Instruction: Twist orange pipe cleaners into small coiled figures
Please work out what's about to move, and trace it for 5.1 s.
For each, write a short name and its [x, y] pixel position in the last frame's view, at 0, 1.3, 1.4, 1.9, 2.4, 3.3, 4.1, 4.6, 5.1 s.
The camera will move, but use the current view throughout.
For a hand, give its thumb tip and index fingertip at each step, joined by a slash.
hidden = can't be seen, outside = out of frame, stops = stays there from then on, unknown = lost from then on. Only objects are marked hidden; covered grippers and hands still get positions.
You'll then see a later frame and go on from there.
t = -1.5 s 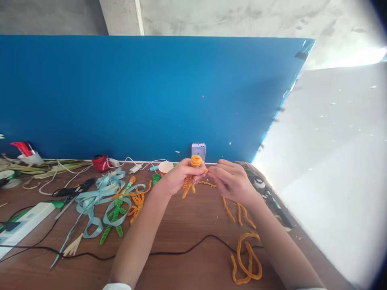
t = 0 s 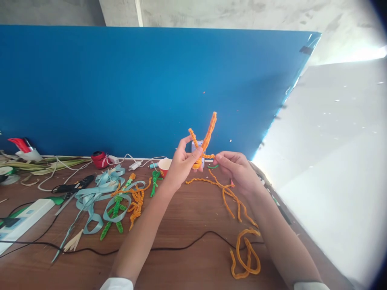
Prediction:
orange coiled pipe cleaner figure: [202, 151] [207, 168] [210, 177] [199, 169] [190, 203] [206, 163] [202, 171] [204, 173] [213, 157]
left hand: [203, 148]/[197, 136] [208, 165]/[206, 167] [208, 168]/[208, 167] [211, 153]/[207, 145] [211, 209]/[227, 187] [219, 174]/[207, 142] [208, 160]/[196, 131] [211, 170]/[206, 164] [215, 160]/[207, 183]
right hand: [216, 155]/[216, 166] [213, 166]/[214, 180] [215, 164]/[215, 178] [217, 174]/[213, 183] [211, 188]/[208, 198] [222, 162]/[221, 173] [216, 169]/[219, 180] [220, 164]/[221, 178] [222, 161]/[219, 170]

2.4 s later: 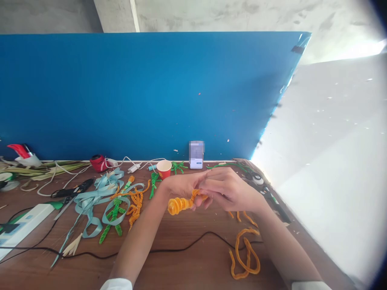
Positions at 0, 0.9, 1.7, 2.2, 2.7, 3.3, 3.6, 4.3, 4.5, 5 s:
orange coiled pipe cleaner figure: [186, 204] [202, 163] [197, 172] [200, 174] [207, 158] [195, 153] [202, 149] [206, 163] [201, 153] [202, 157]
left hand: [207, 210]/[223, 187] [215, 175]/[202, 143] [204, 161]/[191, 132] [207, 171]/[201, 165] [209, 161]/[202, 183] [190, 147]/[202, 153] [199, 158]/[217, 150] [207, 167]/[203, 177] [204, 161]/[206, 162] [201, 163]/[206, 165]
right hand: [206, 189]/[203, 199] [216, 163]/[216, 173] [210, 170]/[214, 181] [214, 164]/[216, 178] [216, 161]/[214, 170] [211, 163]/[210, 170] [216, 161]/[215, 169] [214, 168]/[208, 172] [215, 159]/[210, 169] [206, 164]/[207, 171]

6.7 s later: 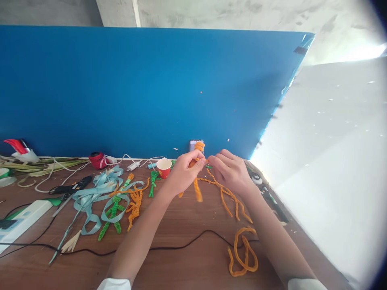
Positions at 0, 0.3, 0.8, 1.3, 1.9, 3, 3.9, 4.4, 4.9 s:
orange coiled pipe cleaner figure: [198, 153] [198, 146] [206, 154] [197, 154] [198, 145] [196, 145] [195, 157] [201, 153] [199, 151]
left hand: [206, 159]/[204, 167] [206, 158]/[206, 163] [204, 160]/[204, 164] [207, 160]/[204, 168] [202, 157]/[205, 160] [202, 157]/[205, 159] [209, 160]/[208, 162] [204, 159]/[203, 161] [202, 160]/[200, 165]
right hand: [212, 164]/[208, 168] [212, 156]/[209, 162] [210, 161]/[213, 171] [209, 161]/[210, 168] [208, 157]/[211, 168] [210, 155]/[209, 167] [212, 164]/[208, 164] [211, 156]/[210, 167] [208, 159]/[208, 166]

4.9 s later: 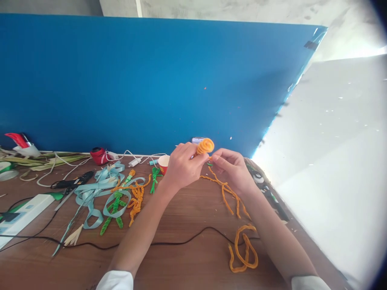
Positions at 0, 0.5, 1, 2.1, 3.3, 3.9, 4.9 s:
left hand: [206, 156]/[204, 161] [214, 159]/[211, 165] [208, 156]/[209, 156] [205, 154]/[205, 157] [204, 153]/[204, 154] [201, 162]/[199, 167] [204, 155]/[201, 157]
right hand: [212, 156]/[212, 163] [217, 163]/[215, 165] [216, 150]/[217, 165] [213, 154]/[211, 165] [212, 153]/[211, 161] [208, 164]/[206, 170] [209, 156]/[208, 161]

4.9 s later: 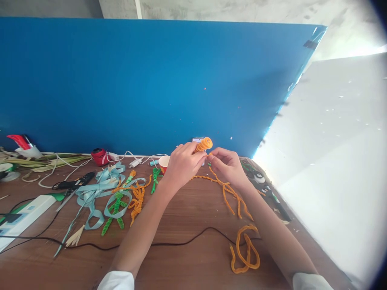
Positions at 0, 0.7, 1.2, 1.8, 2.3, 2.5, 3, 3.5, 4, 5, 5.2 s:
orange coiled pipe cleaner figure: [203, 146] [201, 161] [197, 156] [198, 155] [189, 149] [188, 148] [197, 148] [194, 142] [202, 153] [196, 145] [197, 143]
left hand: [204, 156]/[202, 158] [211, 170]/[206, 175] [211, 162]/[207, 162] [209, 155]/[208, 161] [201, 148]/[200, 155] [202, 147]/[201, 154] [211, 152]/[211, 156] [205, 151]/[204, 153] [204, 155]/[204, 160] [212, 155]/[212, 158] [210, 154]/[216, 157]
right hand: [209, 156]/[208, 162] [215, 168]/[210, 175] [210, 162]/[208, 162] [209, 159]/[210, 162] [205, 158]/[207, 164] [205, 159]/[208, 165] [212, 157]/[212, 163] [212, 153]/[210, 160] [211, 155]/[209, 165] [213, 158]/[214, 167] [212, 156]/[211, 164]

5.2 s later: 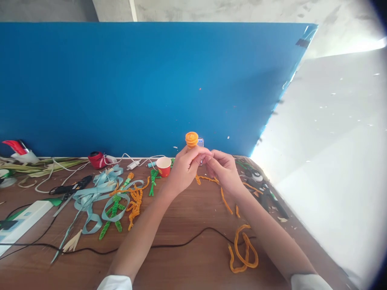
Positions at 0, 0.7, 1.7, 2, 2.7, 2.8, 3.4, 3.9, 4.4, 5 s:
orange coiled pipe cleaner figure: [192, 143] [187, 150] [188, 152] [190, 149] [197, 147] [198, 147] [195, 147] [192, 147] [203, 156] [208, 166]
left hand: [205, 155]/[211, 157] [199, 157]/[205, 150] [199, 151]/[189, 131] [203, 154]/[185, 131] [196, 149]/[198, 151] [197, 150]/[198, 152] [198, 145]/[198, 155] [193, 146]/[196, 152] [203, 159]/[205, 167] [205, 170]/[202, 176]
right hand: [206, 156]/[206, 165] [205, 164]/[206, 171] [202, 155]/[205, 165] [207, 149]/[211, 161] [215, 149]/[217, 162] [215, 149]/[216, 161] [217, 146]/[218, 157] [206, 158]/[206, 164] [214, 155]/[213, 163] [208, 166]/[209, 173]

